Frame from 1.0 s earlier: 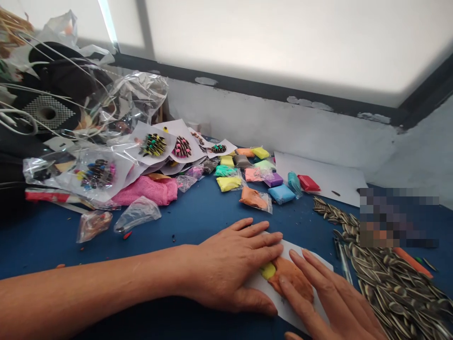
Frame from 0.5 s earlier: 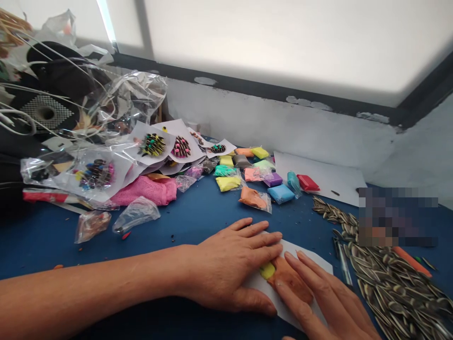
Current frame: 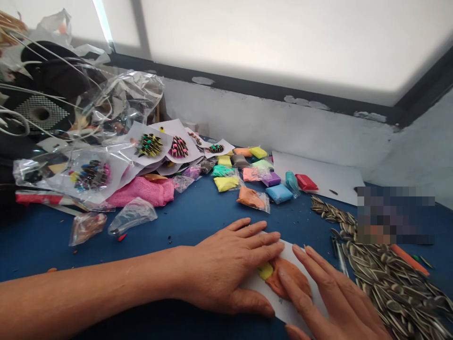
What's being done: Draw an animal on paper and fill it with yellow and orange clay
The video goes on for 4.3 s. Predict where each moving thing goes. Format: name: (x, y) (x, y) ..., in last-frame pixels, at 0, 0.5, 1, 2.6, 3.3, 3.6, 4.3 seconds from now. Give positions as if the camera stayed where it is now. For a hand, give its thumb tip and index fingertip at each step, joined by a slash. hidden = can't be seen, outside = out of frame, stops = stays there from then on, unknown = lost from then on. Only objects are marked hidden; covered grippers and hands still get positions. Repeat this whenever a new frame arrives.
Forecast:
left hand: (278, 324)/(287, 248) (280, 323)/(286, 249) (282, 326)/(284, 246) (288, 320)/(283, 248) (289, 325)/(297, 248) (287, 327)/(292, 247) (279, 323)/(288, 248)

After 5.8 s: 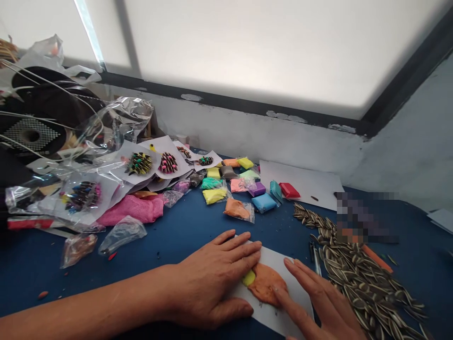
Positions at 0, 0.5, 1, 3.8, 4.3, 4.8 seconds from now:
right hand: (278, 334)/(270, 284) (272, 336)/(268, 281) (267, 328)/(263, 277) (277, 330)/(272, 285) unknown

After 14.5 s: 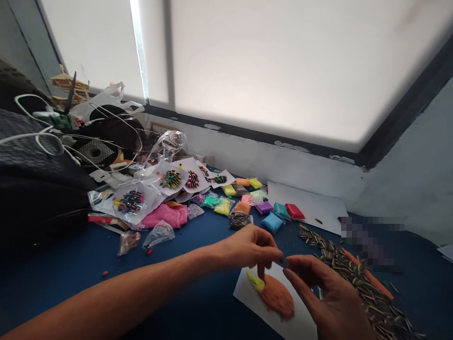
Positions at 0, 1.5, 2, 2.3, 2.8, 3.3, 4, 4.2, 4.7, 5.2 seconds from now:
small bag of dark clay: (240, 221) (298, 241) (300, 242) (289, 244) (285, 251) (287, 252) (287, 254) (289, 256) (291, 259) (290, 260)
left hand: (283, 253)/(273, 263) (287, 237)/(295, 235) (306, 240)/(302, 234) (293, 243)/(294, 240) (296, 249)/(292, 249) (291, 249)/(296, 249) (296, 253)/(298, 257) (296, 255)/(299, 259) (309, 261)/(293, 258) (301, 260)/(297, 262)
right hand: (287, 268)/(283, 264) (317, 249)/(306, 239) (316, 247)/(306, 250) (303, 250)/(300, 257) (300, 251)/(298, 269) (302, 253)/(304, 274) (296, 255)/(295, 269) (296, 254)/(298, 271) (303, 254)/(302, 268) (300, 257)/(308, 277)

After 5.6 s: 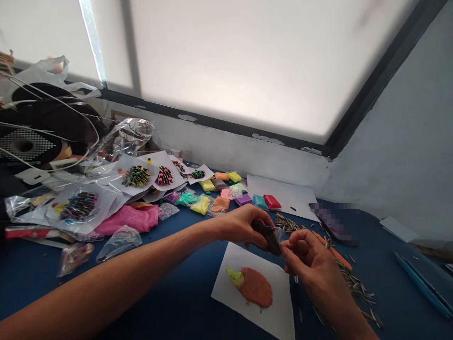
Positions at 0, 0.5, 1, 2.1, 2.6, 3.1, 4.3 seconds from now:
small bag of dark clay: (270, 237) (270, 241) (269, 239) (265, 242) (262, 245) (263, 244) (262, 237)
left hand: (267, 248)/(275, 235) (266, 248)/(276, 239) (281, 235)/(267, 234) (268, 247)/(275, 243) (275, 251)/(272, 242) (274, 253)/(273, 240) (283, 234)/(269, 233)
right hand: (279, 241)/(286, 248) (278, 242)/(279, 249) (279, 240)/(278, 247) (273, 251)/(268, 250) (272, 251)/(266, 247) (273, 251)/(267, 251) (293, 240)/(289, 251)

